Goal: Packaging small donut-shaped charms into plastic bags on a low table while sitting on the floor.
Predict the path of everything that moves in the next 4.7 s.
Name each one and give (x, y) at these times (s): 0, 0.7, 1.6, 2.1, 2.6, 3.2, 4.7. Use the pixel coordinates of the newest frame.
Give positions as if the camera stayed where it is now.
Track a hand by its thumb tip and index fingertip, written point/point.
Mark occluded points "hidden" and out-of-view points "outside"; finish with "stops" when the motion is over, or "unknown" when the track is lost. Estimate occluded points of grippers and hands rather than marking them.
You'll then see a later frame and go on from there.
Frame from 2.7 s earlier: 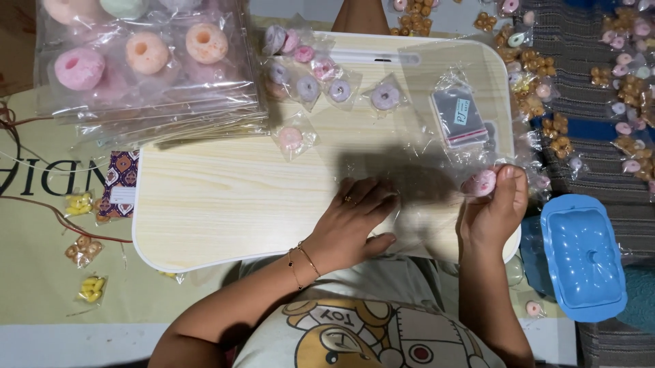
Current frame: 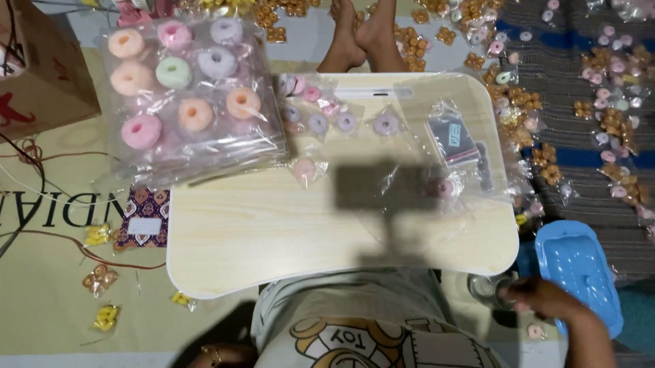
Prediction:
pink wrapped donut charm: (442, 188) hidden (419, 230) (399, 218) (380, 206) hidden (381, 189)
large clear plastic bag: (420, 179) (390, 172) (393, 189) (385, 172) (401, 200) (394, 211) (398, 204)
lavender wrapped donut charm: (386, 125) (386, 125) (386, 125) (386, 125) (386, 158) (390, 167) (384, 152)
left hand: outside (409, 263)/(419, 224) (403, 242)/(415, 225) (407, 245)/(421, 220) (365, 211)/(371, 178) (362, 242)/(348, 199) (357, 225)/(350, 190)
right hand: (504, 291)/(510, 294) (421, 218)/(422, 188) (413, 257)/(411, 241) (401, 247)/(402, 237) (383, 254)/(382, 220) (385, 249)/(382, 232) (381, 223)/(386, 197)

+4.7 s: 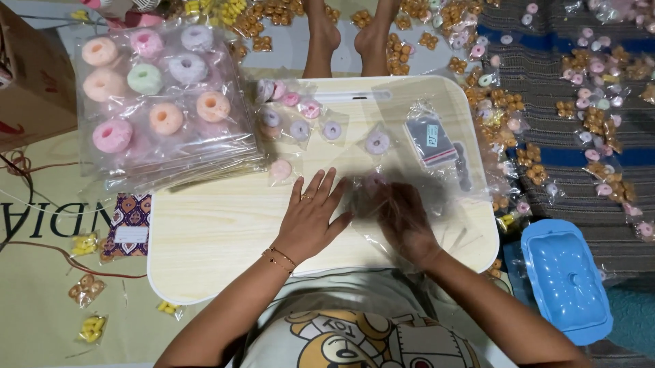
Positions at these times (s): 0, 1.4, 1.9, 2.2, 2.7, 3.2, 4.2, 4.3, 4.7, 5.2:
pink wrapped donut charm: (376, 181) (355, 167) (353, 162) (353, 162) (357, 152) stops
right hand: (376, 213)/(380, 186) (368, 209)/(358, 178) (363, 202)/(355, 172) (365, 197)/(349, 176) (362, 202)/(353, 167) (368, 190)/(369, 153) (360, 208)/(351, 170) (361, 205)/(353, 168) (360, 206)/(355, 165) (380, 171)/(358, 170)

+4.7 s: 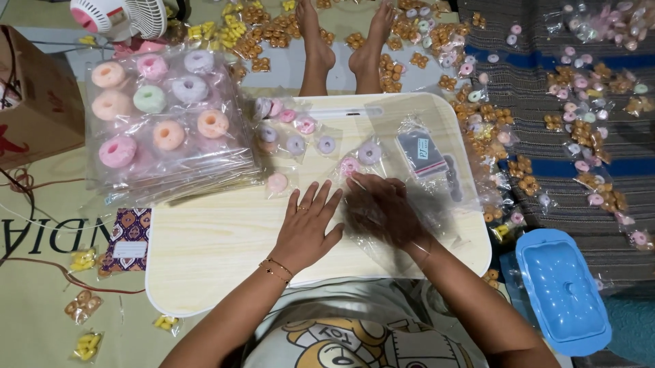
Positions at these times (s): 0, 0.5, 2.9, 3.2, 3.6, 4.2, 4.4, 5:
peach wrapped donut charm: (276, 183) (276, 183) (276, 183) (276, 183) (275, 179) (305, 228) (309, 242) (461, 223)
left hand: (341, 227)/(340, 192) (341, 220)/(340, 192) (338, 201)/(337, 187) (334, 200)/(335, 191) (319, 226)/(298, 185) (317, 241)/(295, 211) (331, 249)/(320, 227) (412, 262)/(403, 221)
right hand: (356, 217)/(351, 177) (374, 182)/(353, 182) (373, 214)/(369, 187) (416, 257)/(408, 232) (528, 229)/(531, 220) (445, 244)/(443, 233) (400, 271)/(395, 260) (485, 222)/(477, 223)

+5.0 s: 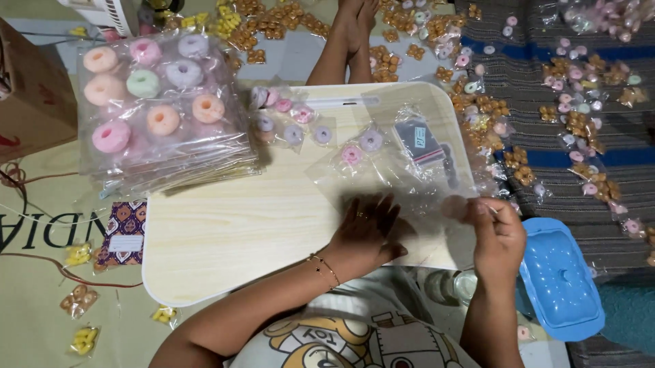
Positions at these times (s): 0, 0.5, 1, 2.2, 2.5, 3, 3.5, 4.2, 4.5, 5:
peach wrapped donut charm: (454, 208) (468, 231) (470, 231) hidden hidden hidden hidden hidden hidden hidden
large clear plastic bag: (394, 194) (391, 187) (387, 186) (374, 183) (367, 180) (370, 183) stops
left hand: (406, 247)/(397, 208) (399, 241)/(396, 202) (396, 227)/(404, 203) (330, 204)/(324, 168) (326, 197)/(322, 164) stops
right hand: (479, 206)/(470, 208) (481, 222)/(496, 205) (458, 240)/(469, 221) (387, 230)/(370, 215) (370, 211)/(345, 197) (364, 205)/(360, 195) (371, 212)/(354, 191) (361, 200)/(347, 190) (356, 189)/(349, 199) (364, 180)/(350, 188)

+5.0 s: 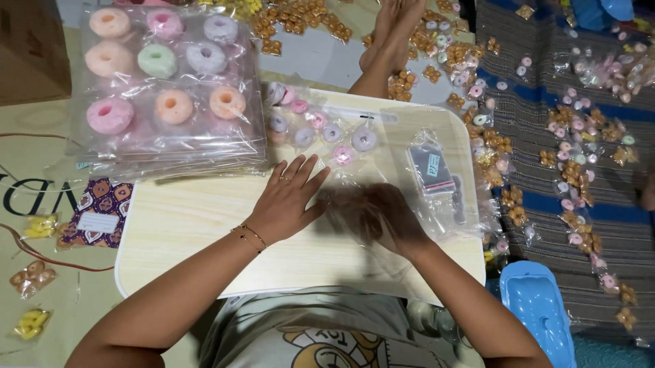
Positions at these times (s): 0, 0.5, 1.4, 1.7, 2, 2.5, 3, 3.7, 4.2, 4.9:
right hand: (369, 196)/(353, 201) (357, 214)/(348, 193) (352, 218)/(346, 202) (349, 215)/(343, 213) (345, 227)/(348, 213) (345, 227)/(341, 210) (352, 221)/(345, 205) (352, 222)/(339, 199) (352, 216)/(350, 191) (335, 218)/(332, 201)

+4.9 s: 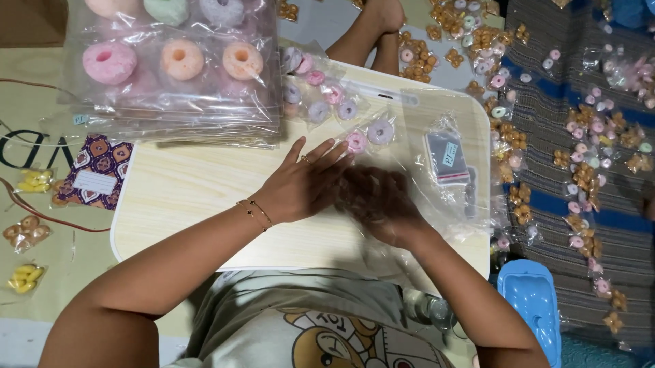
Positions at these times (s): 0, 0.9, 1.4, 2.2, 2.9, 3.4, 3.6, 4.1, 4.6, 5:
left hand: (333, 192)/(350, 158) (359, 166)/(379, 139) (358, 165)/(376, 138) (355, 170)/(374, 142) (361, 169)/(377, 142) (360, 172)/(376, 141) (357, 172)/(376, 141) (364, 174)/(376, 141) stops
right hand: (345, 202)/(342, 183) (368, 179)/(381, 149) (357, 197)/(357, 166) (352, 207)/(350, 184) (367, 187)/(365, 161) (368, 184)/(371, 155) (369, 185)/(367, 157) (371, 179)/(364, 161) (373, 180)/(367, 154) (360, 202)/(369, 158)

